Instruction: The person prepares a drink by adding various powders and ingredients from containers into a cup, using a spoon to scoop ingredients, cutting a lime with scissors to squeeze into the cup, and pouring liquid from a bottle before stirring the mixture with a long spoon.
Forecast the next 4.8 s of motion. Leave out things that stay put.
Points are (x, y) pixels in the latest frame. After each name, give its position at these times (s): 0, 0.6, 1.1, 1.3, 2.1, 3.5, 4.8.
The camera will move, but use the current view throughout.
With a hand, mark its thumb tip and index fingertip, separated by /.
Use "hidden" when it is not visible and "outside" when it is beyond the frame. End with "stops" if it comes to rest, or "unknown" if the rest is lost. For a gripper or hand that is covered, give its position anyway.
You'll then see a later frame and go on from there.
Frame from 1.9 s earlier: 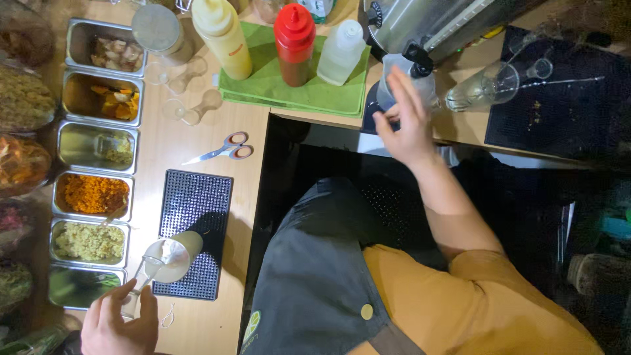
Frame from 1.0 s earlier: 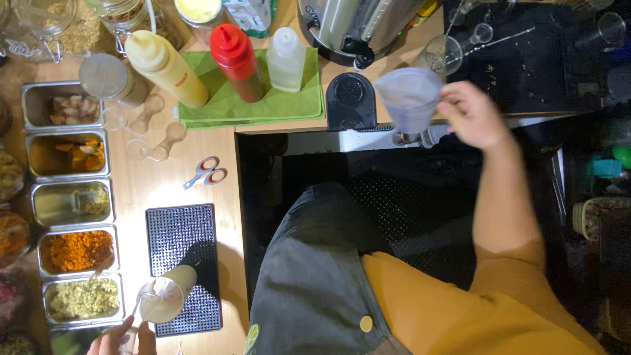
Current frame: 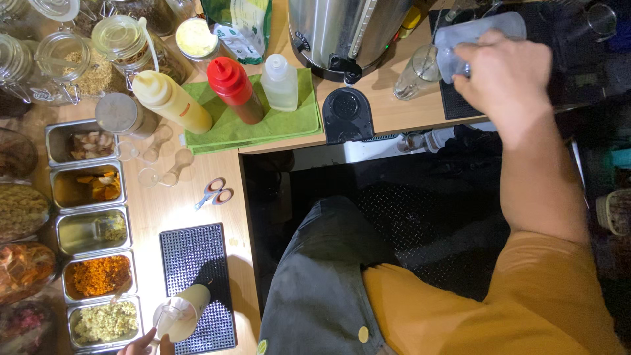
translucent plastic measuring jug: (473, 41) (361, 110) (364, 121) stops
clear plastic jigger: (161, 330) (166, 332) (166, 333) (171, 334) outside outside (206, 142)
left hand: (168, 331)/(152, 326) (171, 339)/(155, 331) (171, 337)/(161, 332) (176, 338)/(167, 333) outside (206, 354)/outside (247, 255)/(261, 240)
right hand: (456, 78)/(462, 53) (389, 125)/(390, 117) (349, 119)/(348, 87) (336, 127)/(333, 103) (257, 297)/(224, 293) (258, 298)/(228, 295) (219, 159)/(217, 131)

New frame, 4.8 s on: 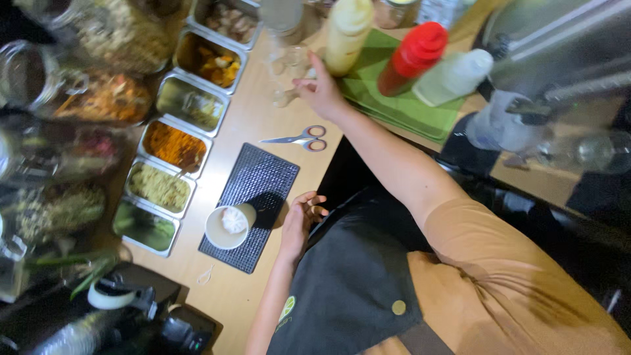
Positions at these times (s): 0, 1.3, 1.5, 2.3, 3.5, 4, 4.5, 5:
translucent plastic measuring jug: (501, 124) (480, 107) (477, 109) (488, 114) (252, 210) (206, 262) (190, 269) (167, 278)
paper cup: (230, 225) (230, 225) (230, 225) (230, 225) (230, 225) (239, 244) stops
clear plastic jigger: (301, 64) (285, 62) stops
left hand: (298, 203)/(314, 193) (489, 92)/(516, 85) (485, 94)/(515, 87) (502, 104)/(519, 93) (259, 259)/(240, 258) (260, 250)/(222, 252) (260, 252)/(226, 251) (260, 250)/(226, 249)
right hand: (299, 87)/(311, 54) (482, 128)/(503, 108) (478, 129)/(499, 109) (479, 134)/(486, 129) (300, 181)/(289, 163) (248, 225)/(234, 207) (242, 234)/(228, 216) (233, 244)/(218, 230)

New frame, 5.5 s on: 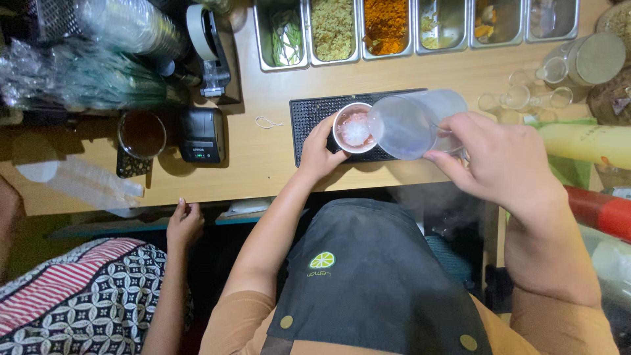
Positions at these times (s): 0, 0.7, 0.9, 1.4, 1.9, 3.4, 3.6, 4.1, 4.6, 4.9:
translucent plastic measuring jug: (416, 123) outside outside (567, 202) stops
paper cup: (356, 129) (418, 126) (405, 119) (406, 122) (394, 115) (365, 113) stops
long metal bar spoon with fork end: hidden outside outside outside outside (410, 92) (394, 88) (429, 84) (419, 111) (413, 111)
left hand: (351, 150)/(340, 114) (389, 136)/(383, 95) (380, 129)/(369, 90) (380, 129)/(374, 94) (372, 124)/(362, 88) (366, 135)/(351, 97) stops
right hand: (432, 156)/(448, 133) (557, 347)/(545, 343) outside outside outside (420, 95)/(411, 101) (394, 91)/(395, 94) (434, 87)/(425, 96) (438, 130)/(434, 126) (420, 122)/(419, 123)

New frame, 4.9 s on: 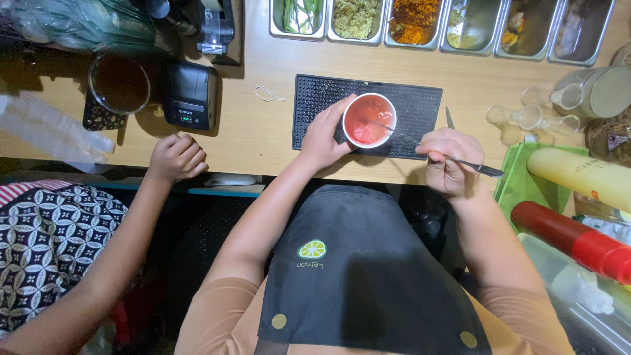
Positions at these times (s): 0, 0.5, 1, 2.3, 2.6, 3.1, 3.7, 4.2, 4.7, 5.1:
long metal bar spoon with fork end: (434, 150) (425, 98) (447, 128) (437, 112) (450, 136) (448, 166) (439, 137) (448, 105) (460, 174) (448, 159)
right hand: (425, 147)/(422, 147) (415, 92)/(410, 105) (453, 125)/(443, 129) (430, 103)/(421, 117) (448, 129)/(438, 135) (430, 169)/(427, 164) (422, 131)/(419, 131) (447, 97)/(431, 110) (444, 171)/(438, 166) (426, 152)/(425, 152)

